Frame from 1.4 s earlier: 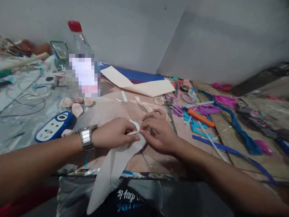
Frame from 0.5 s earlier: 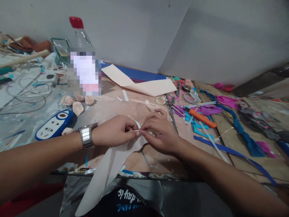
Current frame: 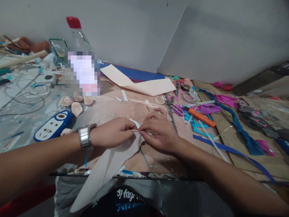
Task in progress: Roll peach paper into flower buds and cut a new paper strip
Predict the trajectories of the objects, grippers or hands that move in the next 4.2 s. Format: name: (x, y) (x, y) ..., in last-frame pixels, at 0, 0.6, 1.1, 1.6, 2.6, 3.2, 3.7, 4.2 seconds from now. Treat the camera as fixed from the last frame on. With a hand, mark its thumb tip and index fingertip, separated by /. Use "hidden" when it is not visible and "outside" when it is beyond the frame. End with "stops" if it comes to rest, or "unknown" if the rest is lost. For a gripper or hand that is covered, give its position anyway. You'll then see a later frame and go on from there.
peach crepe paper strip with a twisted end: (113, 160) (114, 160) (113, 161) (108, 160) (104, 159) (109, 161) (109, 161) (112, 161)
left hand: (132, 133)/(136, 140) (134, 134)/(133, 140) (143, 132)/(135, 138) (139, 131)/(137, 137) (139, 134)/(137, 139) (140, 135)/(133, 142) (139, 136)/(132, 142) (136, 134)/(130, 141)

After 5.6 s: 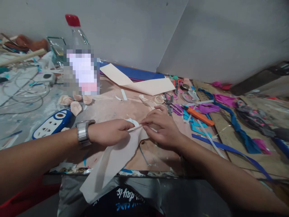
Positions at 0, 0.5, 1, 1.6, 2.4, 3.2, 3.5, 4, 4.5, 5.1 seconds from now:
peach crepe paper strip with a twisted end: (116, 157) (111, 158) (109, 160) (107, 157) (107, 158) (103, 156) stops
left hand: (126, 136)/(134, 141) (129, 137)/(131, 140) (139, 134)/(129, 142) (128, 137)/(131, 141) (141, 130)/(134, 138) (139, 132)/(133, 138) (140, 132)/(135, 136) (139, 132)/(134, 137) (140, 133)/(135, 135) (138, 139)/(134, 140)
right hand: (145, 125)/(140, 125) (142, 129)/(139, 127) (139, 132)/(136, 127) (140, 131)/(138, 133) (140, 131)/(138, 134) (138, 131)/(138, 132) (140, 131)/(140, 133) (141, 131)/(140, 134) (141, 131)/(141, 134) (139, 132)/(139, 133)

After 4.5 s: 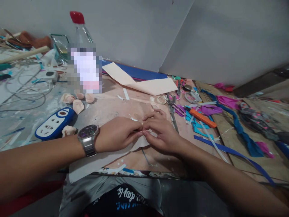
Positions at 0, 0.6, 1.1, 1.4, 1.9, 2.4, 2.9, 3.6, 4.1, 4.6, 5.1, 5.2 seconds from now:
peach crepe paper strip with a twisted end: (105, 157) (105, 158) (104, 156) (106, 156) (108, 154) (110, 152) (111, 151) (109, 155) stops
left hand: (142, 133)/(137, 135) (141, 139)/(136, 140) (143, 133)/(136, 138) (144, 135)/(136, 140) (141, 135)/(135, 140) (140, 135)/(131, 139) (141, 134)/(132, 139) (135, 140)/(137, 143) (137, 138)/(133, 143) (138, 140)/(136, 146) (139, 139)/(135, 145) (140, 138)/(134, 144)

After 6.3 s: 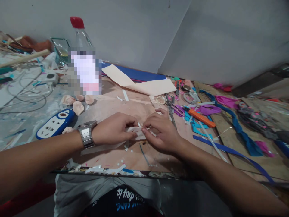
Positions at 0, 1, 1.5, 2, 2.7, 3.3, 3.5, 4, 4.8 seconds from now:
peach crepe paper strip with a twisted end: (114, 146) (132, 123) (129, 125) (113, 154) (109, 153) (109, 152) (110, 151) (111, 149) (140, 137)
left hand: (138, 135)/(136, 135) (121, 109)/(124, 114) (119, 107)/(119, 109) unknown
right hand: (144, 129)/(144, 130) (150, 123)/(151, 125) (148, 126)/(148, 127) (141, 137)/(142, 138) (138, 133)/(139, 134) (140, 132)/(138, 133) (140, 130)/(139, 132) (141, 131)/(140, 133) (142, 132)/(142, 134)

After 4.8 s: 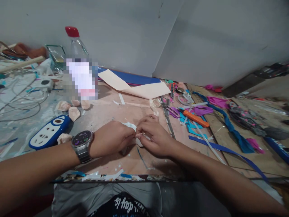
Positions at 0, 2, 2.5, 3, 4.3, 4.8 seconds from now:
peach crepe paper strip with a twisted end: (137, 140) (112, 153) (117, 151) (137, 141) (135, 141) (113, 153)

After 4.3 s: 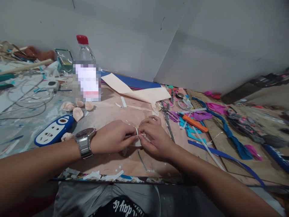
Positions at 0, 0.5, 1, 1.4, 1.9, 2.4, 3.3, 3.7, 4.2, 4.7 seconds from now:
peach crepe paper strip with a twisted end: (135, 142) (114, 153) (114, 154) (114, 153) (115, 151) (116, 153) (114, 154) (114, 154) (114, 153) (138, 144)
left hand: (140, 137)/(131, 144) (137, 139)/(124, 143) (136, 144)/(124, 146) (131, 147)/(135, 149) (129, 145)/(134, 148) (128, 142)/(128, 147) (137, 138)/(131, 145) (139, 138)/(130, 144) (135, 138)/(129, 143) (137, 139)/(130, 144)
right hand: (139, 135)/(139, 137) (138, 136)/(137, 137) (136, 139)/(135, 140) (137, 138)/(133, 140) (138, 137)/(135, 138) (138, 136)/(136, 138) (140, 137)/(135, 139) (137, 137)/(135, 138) (137, 137)/(136, 138) (138, 137)/(139, 140)

